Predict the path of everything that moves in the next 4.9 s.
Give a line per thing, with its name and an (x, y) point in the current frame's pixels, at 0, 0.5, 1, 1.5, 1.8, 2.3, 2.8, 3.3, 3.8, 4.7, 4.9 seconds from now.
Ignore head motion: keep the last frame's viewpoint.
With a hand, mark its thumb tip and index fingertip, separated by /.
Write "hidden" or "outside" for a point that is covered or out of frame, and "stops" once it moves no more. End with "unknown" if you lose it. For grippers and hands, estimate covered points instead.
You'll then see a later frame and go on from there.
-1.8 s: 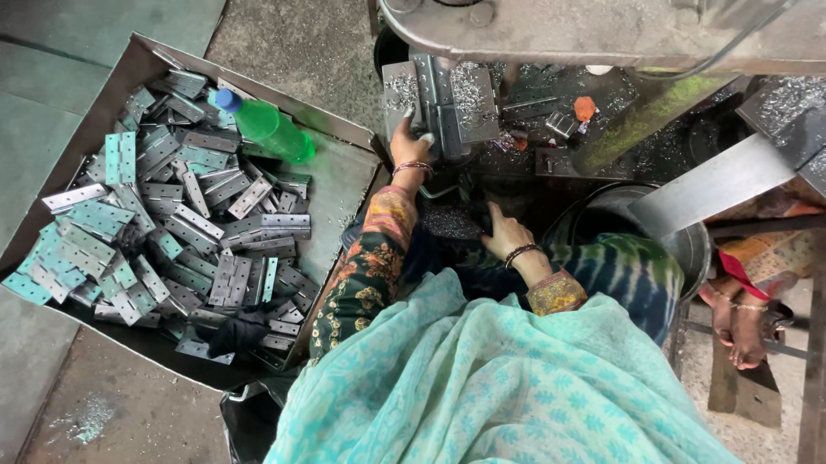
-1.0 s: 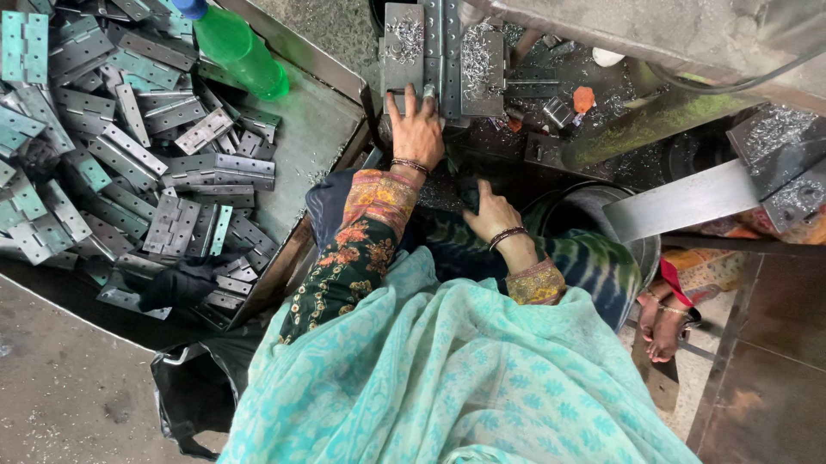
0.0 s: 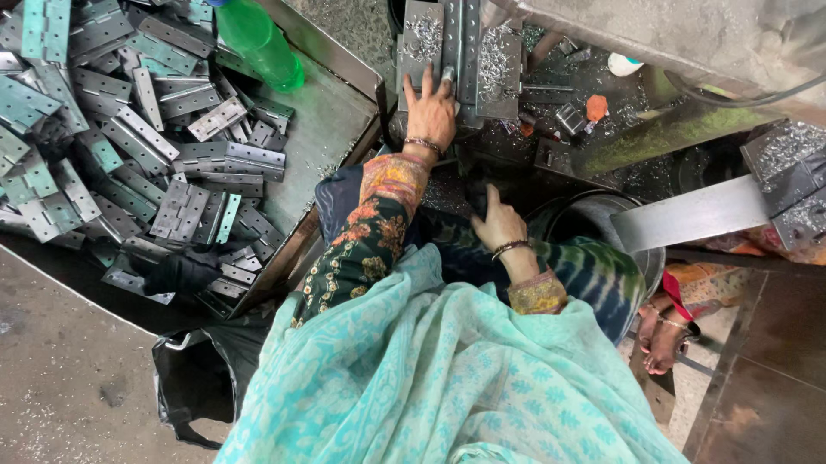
steel butt hinge: (460, 64) (461, 58) (462, 37) (462, 27) (462, 26) (458, 96) (463, 130) (466, 98) (460, 72) (463, 66) (461, 63)
metal lever with black wrapped handle: (478, 197) (476, 206) (477, 209) (474, 214) (475, 201) (473, 190) (490, 148) (485, 168) (479, 189) (475, 206) (475, 203)
left hand: (448, 109)/(446, 99) (452, 98)/(450, 88) (445, 83)/(454, 67) (452, 68)/(453, 58) (453, 66)/(452, 53) (436, 136)/(435, 125) (448, 124)/(444, 113) (436, 99)/(430, 79) (453, 102)/(445, 92) (453, 100)/(448, 94) (459, 104)/(449, 96)
right hand: (474, 220)/(492, 186) (474, 224)/(491, 189) (469, 223)/(489, 189) (468, 223)/(488, 193) (471, 219)/(488, 186) (472, 211)/(488, 176) (478, 160)/(497, 132) (478, 133)/(480, 110) (478, 213)/(495, 176) (467, 222)/(488, 188) (468, 220)/(487, 186)

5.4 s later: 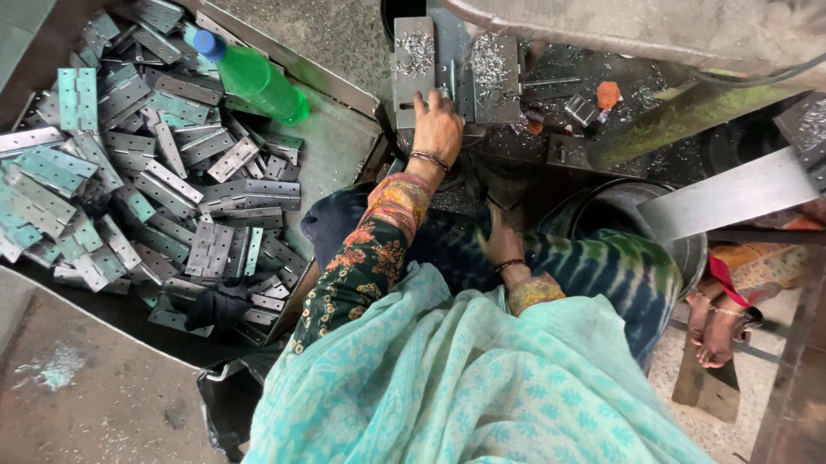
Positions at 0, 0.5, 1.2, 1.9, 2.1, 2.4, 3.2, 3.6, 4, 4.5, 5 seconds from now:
steel butt hinge: (453, 82) (451, 69) (452, 53) (454, 62) (456, 59) (454, 55) (451, 46) stops
steel butt hinge: (272, 193) (272, 193) (272, 193) (272, 193) (272, 193) (272, 193) (272, 193) (272, 193) (292, 195) (322, 159) (466, 107)
metal lever with black wrapped handle: (483, 219) (485, 214) (483, 220) (486, 222) (487, 218) (491, 210) (494, 195) (498, 196) (497, 195) (491, 202) (489, 203)
left hand: (453, 124)/(450, 119) (449, 110)/(447, 105) (449, 82)/(446, 73) (453, 108)/(445, 97) (454, 109)/(449, 98) (457, 94)/(450, 88) (414, 105)/(409, 95) (283, 190)/(277, 178) (283, 185)/(278, 167) (311, 149)/(304, 118) (439, 127)/(443, 105)
right hand: (475, 227)/(491, 196) (479, 231)/(495, 197) (479, 237)/(494, 201) (479, 236)/(495, 204) (479, 232)/(496, 201) (492, 234)/(503, 196) (492, 216)/(505, 179) (492, 215)/(507, 179) (490, 213)/(503, 179) (492, 223)/(505, 187) (489, 227)/(503, 186)

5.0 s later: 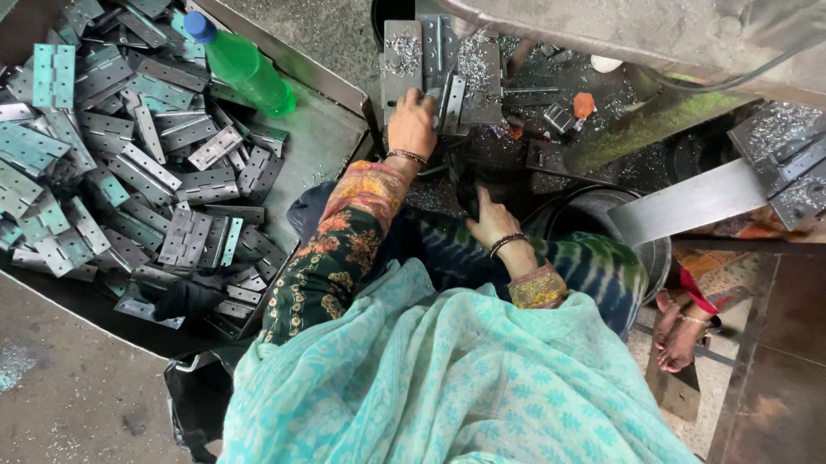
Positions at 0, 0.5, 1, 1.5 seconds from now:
steel butt hinge: (452, 103) (439, 97) (438, 87) (439, 73)
left hand: (424, 123)/(429, 103) (437, 132)/(434, 121) (439, 121)/(434, 121) (438, 113)/(436, 109)

